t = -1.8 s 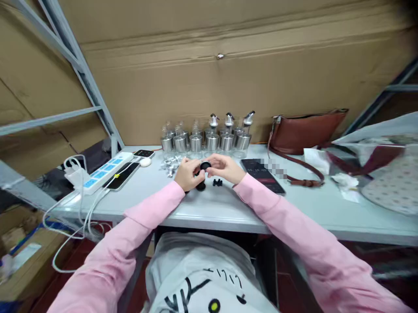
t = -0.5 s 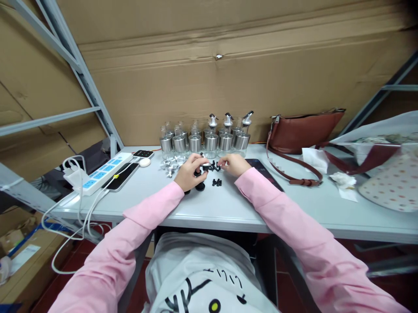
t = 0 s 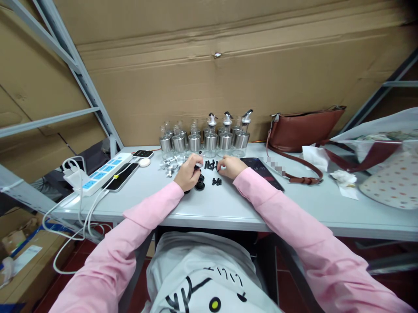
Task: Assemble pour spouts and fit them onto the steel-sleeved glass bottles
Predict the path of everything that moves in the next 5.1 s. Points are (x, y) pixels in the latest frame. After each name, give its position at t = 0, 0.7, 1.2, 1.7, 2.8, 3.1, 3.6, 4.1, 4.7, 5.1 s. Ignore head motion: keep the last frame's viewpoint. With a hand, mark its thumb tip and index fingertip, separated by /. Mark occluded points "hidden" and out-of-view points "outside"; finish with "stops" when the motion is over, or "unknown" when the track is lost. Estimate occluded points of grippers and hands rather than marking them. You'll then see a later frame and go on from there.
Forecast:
silver pour spout with black collar: (197, 168) (200, 167) (201, 167) (200, 167) (210, 149) (210, 151) (211, 150) (209, 152) stops
small black spout flip cap: (217, 166) (208, 164) (208, 163) (209, 163) (213, 145) (212, 145) (212, 145) hidden hidden hidden
left hand: (196, 171)/(203, 166) (209, 169)/(203, 168) (204, 167)/(200, 170) (205, 166)/(199, 166) (217, 149)/(214, 147) (216, 149)/(212, 147) (215, 149)/(210, 147) (211, 146)/(208, 144) stops
right hand: (220, 171)/(218, 172) (212, 169)/(214, 168) (209, 166)/(210, 163) (210, 166)/(208, 159) (218, 146)/(210, 145) (217, 146)/(210, 145) (216, 147)/(212, 146) (205, 157)/(207, 146) (209, 150)/(217, 150) (210, 148)/(216, 150)

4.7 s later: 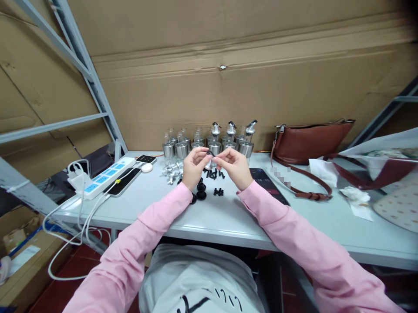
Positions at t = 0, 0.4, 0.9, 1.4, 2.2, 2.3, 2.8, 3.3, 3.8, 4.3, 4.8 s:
steel-sleeved glass bottle: (198, 143) (198, 143) (198, 143) (198, 143) (198, 143) (198, 143) (198, 143) (198, 151) (208, 163) (208, 157) (208, 188)
silver pour spout with black collar: (210, 161) (210, 161) (211, 164) (213, 163) (212, 164) (212, 164) (214, 160) (224, 154) stops
left hand: (213, 157)/(208, 151) (212, 156)/(209, 153) (211, 155)/(205, 156) (213, 155)/(205, 155) (212, 156)/(206, 157) (212, 156)/(206, 157) (211, 153)/(208, 153) (199, 144)/(199, 135) (200, 152)/(204, 141) (214, 164)/(209, 148) (216, 195)/(210, 174)
right hand: (212, 160)/(220, 160) (212, 159)/(218, 160) (203, 171)/(216, 158) (206, 171)/(216, 157) (205, 171)/(214, 159) (204, 172)/(214, 159) (209, 166)/(216, 155) (217, 157)/(228, 151) (214, 159)/(226, 150) (216, 157)/(228, 149) (216, 158)/(234, 148)

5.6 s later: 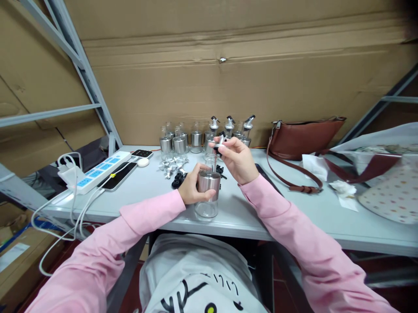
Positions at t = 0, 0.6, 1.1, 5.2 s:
steel-sleeved glass bottle: (208, 186) (208, 187) (208, 188) (196, 145)
silver pour spout with black collar: (218, 145) (214, 149) (213, 151) (197, 124)
small black spout flip cap: (223, 136) (219, 139) (218, 142) (196, 118)
right hand: (219, 148)/(227, 147) (217, 147)/(221, 152) (216, 153)/(221, 157) (204, 194)/(197, 187)

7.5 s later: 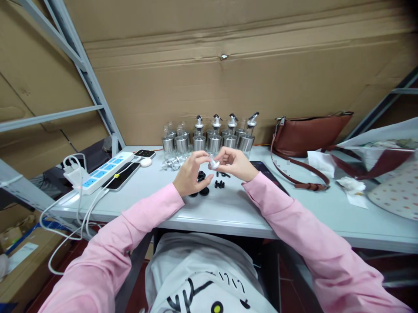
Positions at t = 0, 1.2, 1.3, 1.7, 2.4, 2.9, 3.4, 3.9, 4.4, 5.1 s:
silver pour spout: (213, 163) (212, 171) stops
left hand: (212, 174)/(210, 161) (216, 178)/(216, 166) stops
right hand: (211, 171)/(217, 162) (211, 171)/(217, 173) (214, 176)/(218, 177) (214, 178)/(214, 178) (212, 170)/(214, 171) (218, 156)/(215, 155) (219, 156)/(217, 153) (220, 157)/(220, 151) (221, 156)/(221, 151) (219, 156)/(218, 154)

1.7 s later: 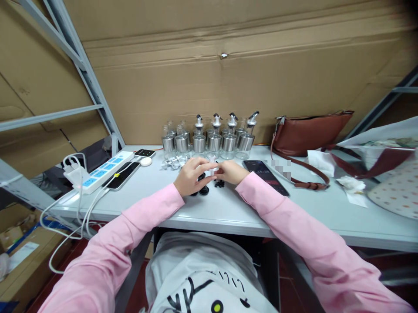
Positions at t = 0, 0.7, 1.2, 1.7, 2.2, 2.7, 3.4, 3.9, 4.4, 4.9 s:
right hand: (214, 177)/(214, 177) (212, 169)/(214, 170) (218, 156)/(215, 154) (219, 155)/(217, 152) (220, 156)/(220, 151) (221, 155)/(221, 150) (219, 156)/(218, 153) (221, 153)/(217, 153) (220, 154)/(214, 155) (220, 153)/(213, 156)

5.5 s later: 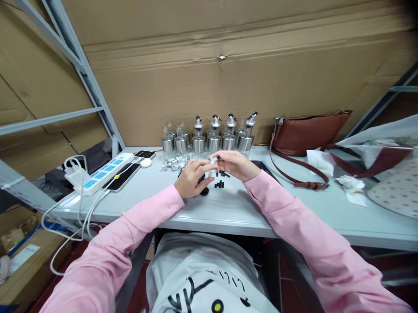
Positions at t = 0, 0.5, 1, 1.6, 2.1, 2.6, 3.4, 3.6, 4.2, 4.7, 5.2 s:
left hand: (213, 179)/(217, 168) (214, 178)/(218, 168) (214, 179)/(218, 169) (214, 179)/(217, 169) (214, 179)/(218, 169) (214, 179)/(217, 169) (214, 179)/(218, 168) (214, 179)/(218, 168) (213, 179)/(217, 168) (214, 179)/(219, 167) (206, 170)/(208, 158)

